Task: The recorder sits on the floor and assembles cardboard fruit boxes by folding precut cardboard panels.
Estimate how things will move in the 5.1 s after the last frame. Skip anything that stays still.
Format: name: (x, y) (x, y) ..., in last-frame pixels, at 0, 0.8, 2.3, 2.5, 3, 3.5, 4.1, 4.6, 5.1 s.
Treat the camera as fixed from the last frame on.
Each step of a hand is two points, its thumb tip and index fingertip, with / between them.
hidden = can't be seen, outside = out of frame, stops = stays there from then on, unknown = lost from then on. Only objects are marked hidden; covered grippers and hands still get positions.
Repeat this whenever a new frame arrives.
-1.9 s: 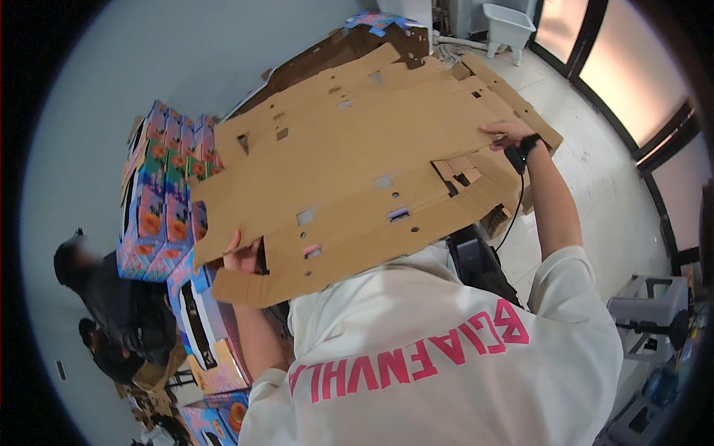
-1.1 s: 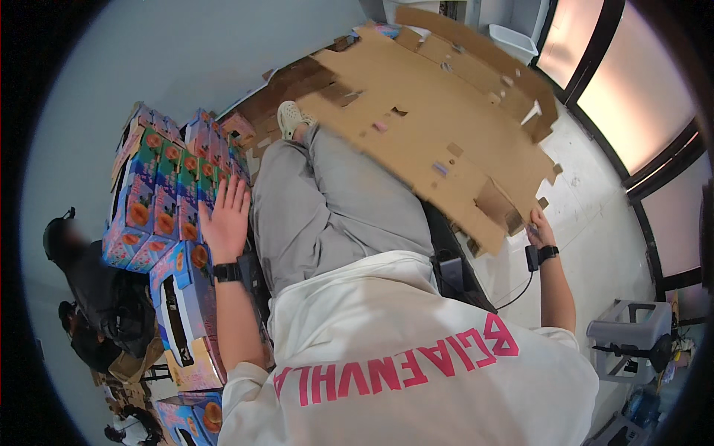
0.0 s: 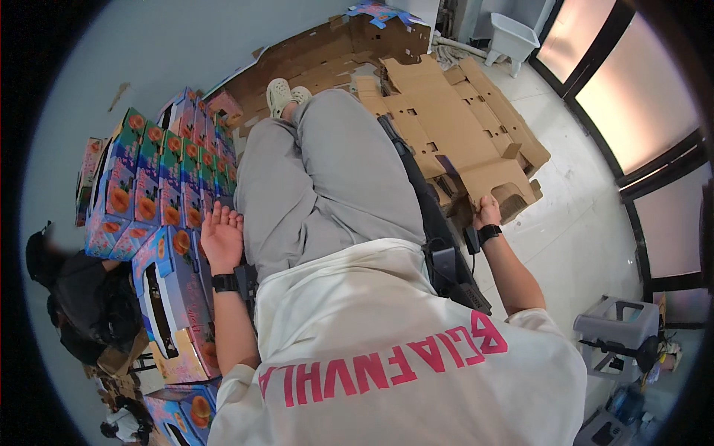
flattened brown cardboard box: (452, 134) (473, 150) (430, 138) stops
blue peach-print fruit box: (174, 306) (174, 306) (146, 314) (117, 316) (191, 148) (300, 146) stops
left hand: (206, 213)/(216, 203) (201, 221)/(209, 211) (181, 313)/(143, 303) (156, 320)/(114, 311) (219, 223)/(185, 161) (288, 196)/(282, 146) (263, 197)/(250, 166) (262, 198)/(249, 165) (257, 192)/(244, 162)
right hand: (483, 194)/(484, 188) (478, 212)/(489, 210) (480, 182)/(482, 181) (476, 183)/(479, 182) (450, 149)/(447, 137) (366, 172)/(358, 132) (365, 163)/(360, 127) stops

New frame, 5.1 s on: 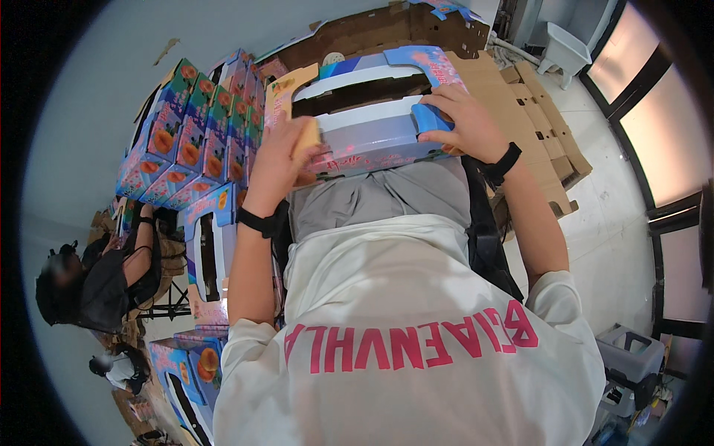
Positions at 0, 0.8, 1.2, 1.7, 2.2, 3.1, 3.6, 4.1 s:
blue peach-print fruit box: (364, 114) (367, 114) (372, 116) (373, 120) (377, 123) (390, 145) (399, 149) (493, 109)
left hand: (316, 149)/(306, 118) (318, 153)/(308, 120) (291, 85)/(280, 56) (290, 74)/(282, 54) (222, 131)/(229, 144) (229, 143)/(234, 137) (239, 162)/(245, 150) (258, 147)/(274, 141)
right hand: (423, 140)/(426, 103) (433, 126)/(432, 90) (422, 71)/(418, 42) (420, 48)/(417, 33) (525, 106)/(520, 113) (537, 125)/(547, 128) (521, 141)/(519, 150) (561, 181)/(556, 178)

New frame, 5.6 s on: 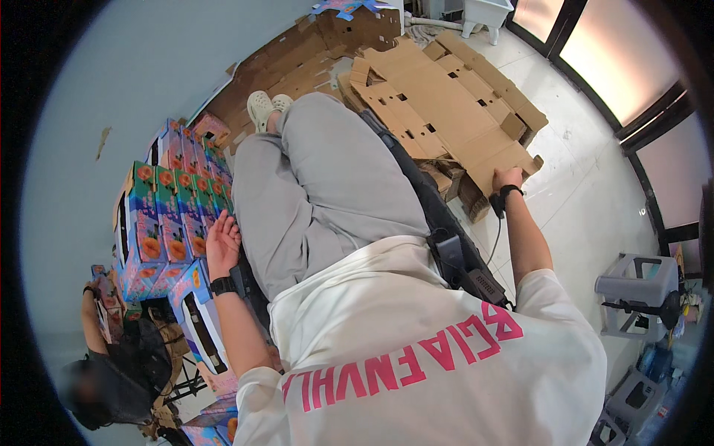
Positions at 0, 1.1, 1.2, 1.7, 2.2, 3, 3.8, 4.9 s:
blue peach-print fruit box: (106, 303) (106, 303) (106, 303) (106, 303) (106, 303) (179, 343) (140, 365) (276, 153)
left hand: (214, 221)/(223, 210) (211, 224)/(218, 213) (211, 223)/(218, 213) (209, 226)/(217, 215) (223, 222)/(230, 214) (209, 350)/(183, 354) (176, 379)/(142, 373) (260, 213)/(244, 175)
right hand: (498, 169)/(510, 169) (456, 179)/(446, 162) (459, 184)/(444, 167) (428, 183)/(426, 179) (434, 183)/(424, 173) (443, 142)/(438, 139) (440, 144)/(436, 142) (342, 153)/(326, 119)

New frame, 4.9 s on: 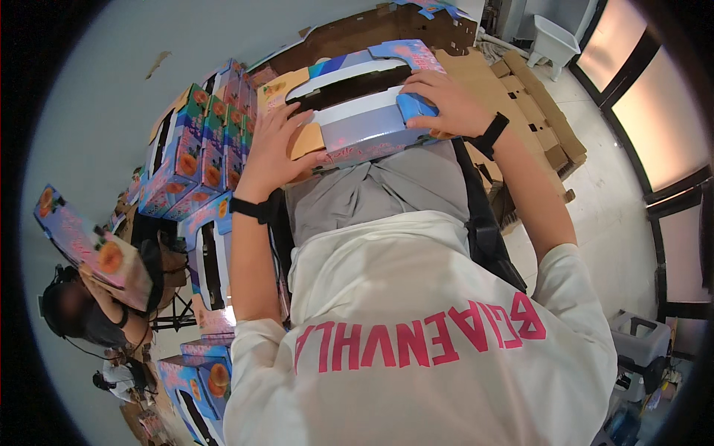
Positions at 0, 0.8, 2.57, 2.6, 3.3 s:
blue peach-print fruit box: (351, 106) (356, 106) (377, 125) (379, 126) (381, 130)
left hand: (318, 155)/(316, 116) (312, 150)/(301, 120) (313, 182)/(307, 138) (314, 188)/(308, 143) (323, 96)/(321, 72)
right hand: (412, 125)/(405, 92) (410, 125)/(401, 93) (403, 74)/(396, 52) (405, 80)/(398, 60) (416, 84)/(407, 66)

